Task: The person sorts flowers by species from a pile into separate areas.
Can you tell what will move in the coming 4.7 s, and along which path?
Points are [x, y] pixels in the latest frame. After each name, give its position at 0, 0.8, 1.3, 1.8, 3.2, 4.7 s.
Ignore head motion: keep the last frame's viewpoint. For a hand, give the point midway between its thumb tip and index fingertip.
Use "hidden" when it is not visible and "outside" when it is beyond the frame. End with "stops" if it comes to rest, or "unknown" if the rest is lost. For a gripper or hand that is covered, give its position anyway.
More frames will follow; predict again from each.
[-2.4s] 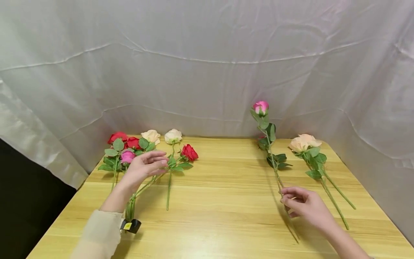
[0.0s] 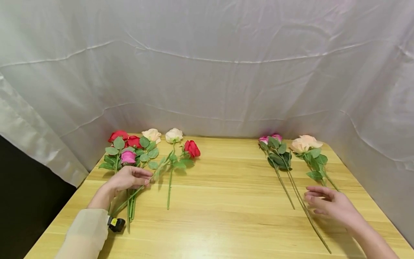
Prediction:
red rose with light green leaves: [162, 169] [171, 147] [184, 140] [204, 148] [219, 150] [246, 166]
left hand: [153, 179] [167, 159] [185, 150] [207, 156] [211, 161] [170, 158]
right hand: [307, 191] [275, 171] [250, 170] [228, 176] [227, 189] [252, 192]

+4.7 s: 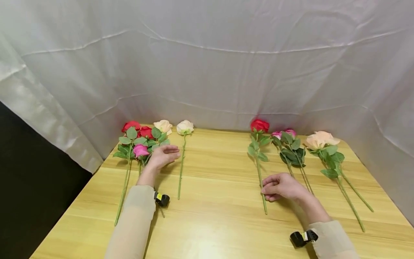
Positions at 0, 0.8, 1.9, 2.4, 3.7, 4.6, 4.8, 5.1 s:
red rose with light green leaves: [257, 162] [250, 167] stops
cream rose with bare stem: [183, 155] [184, 156] [188, 148] [204, 143] [235, 152] [247, 144] [261, 142] [287, 141]
left hand: [180, 150] [185, 158] [188, 152] [208, 149] [236, 163] [227, 156] [213, 149] [192, 145]
right hand: [263, 188] [260, 188] [269, 164] [266, 158] [233, 186] [245, 178] [259, 174] [285, 171]

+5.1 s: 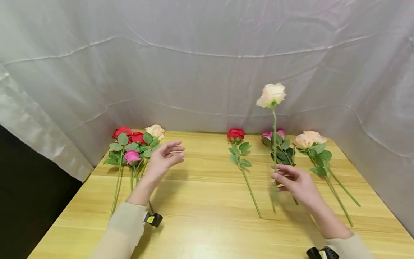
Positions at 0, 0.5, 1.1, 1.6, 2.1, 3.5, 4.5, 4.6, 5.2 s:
cream rose with bare stem: [275, 141] [320, 145] [335, 158] [330, 170] [328, 170] stops
pink rose with bare stem: [138, 178] [138, 178] [138, 178] [139, 180] [140, 179] [167, 166] [225, 170] [226, 171] [228, 172]
left hand: [183, 149] [147, 157] [136, 170] [136, 171] [138, 171] [168, 148] [227, 151] [228, 153] [230, 154]
right hand: [275, 171] [315, 173] [343, 181] [341, 188] [339, 188] [305, 156] [231, 180] [231, 182] [232, 183]

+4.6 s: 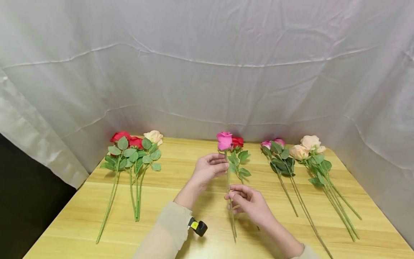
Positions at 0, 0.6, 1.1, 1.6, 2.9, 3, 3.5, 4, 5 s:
pink rose with bare stem: [228, 181] [230, 182] [235, 179] [260, 171] [290, 183] stops
red rose with long leafy stem: [116, 177] [116, 177] [116, 177] [116, 177] [116, 177] [116, 177] [116, 178] [123, 178] [135, 170]
left hand: [228, 161] [230, 162] [231, 160] [212, 158] [118, 169] [118, 170] [118, 174] [121, 175] [126, 159]
right hand: [230, 191] [232, 192] [236, 191] [260, 181] [292, 191] [291, 190] [290, 190] [292, 191] [295, 176]

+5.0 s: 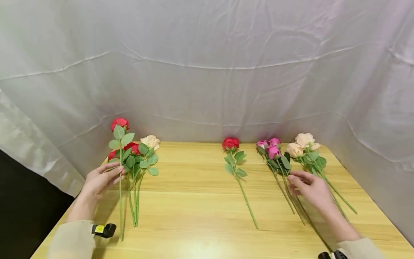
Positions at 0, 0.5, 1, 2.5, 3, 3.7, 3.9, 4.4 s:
red rose with long leafy stem: [121, 170] [152, 157] [189, 157] [227, 162] [228, 162] [254, 166] [257, 171] [257, 180]
left hand: [123, 165] [153, 155] [190, 154] [230, 162] [228, 160] [183, 156] [165, 157] [133, 165]
right hand: [290, 173] [274, 166] [245, 173] [227, 194] [231, 193] [256, 190] [261, 194] [263, 199]

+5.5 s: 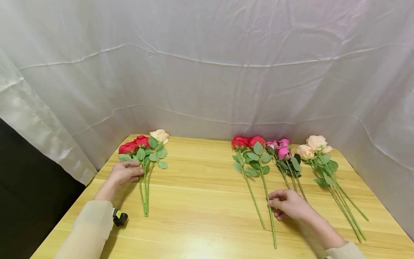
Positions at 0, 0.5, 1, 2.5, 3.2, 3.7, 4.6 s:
red rose with long leafy stem: [265, 183] [266, 182] [266, 184] [273, 182] stops
red rose with wide bloom: [145, 171] [149, 170] [150, 169] [154, 159] [190, 151] [216, 163] [228, 168]
left hand: [143, 167] [147, 168] [149, 168] [154, 155] [191, 151] [217, 158] [229, 166]
right hand: [269, 200] [269, 201] [269, 201] [275, 176] [255, 173] [232, 185] [231, 192]

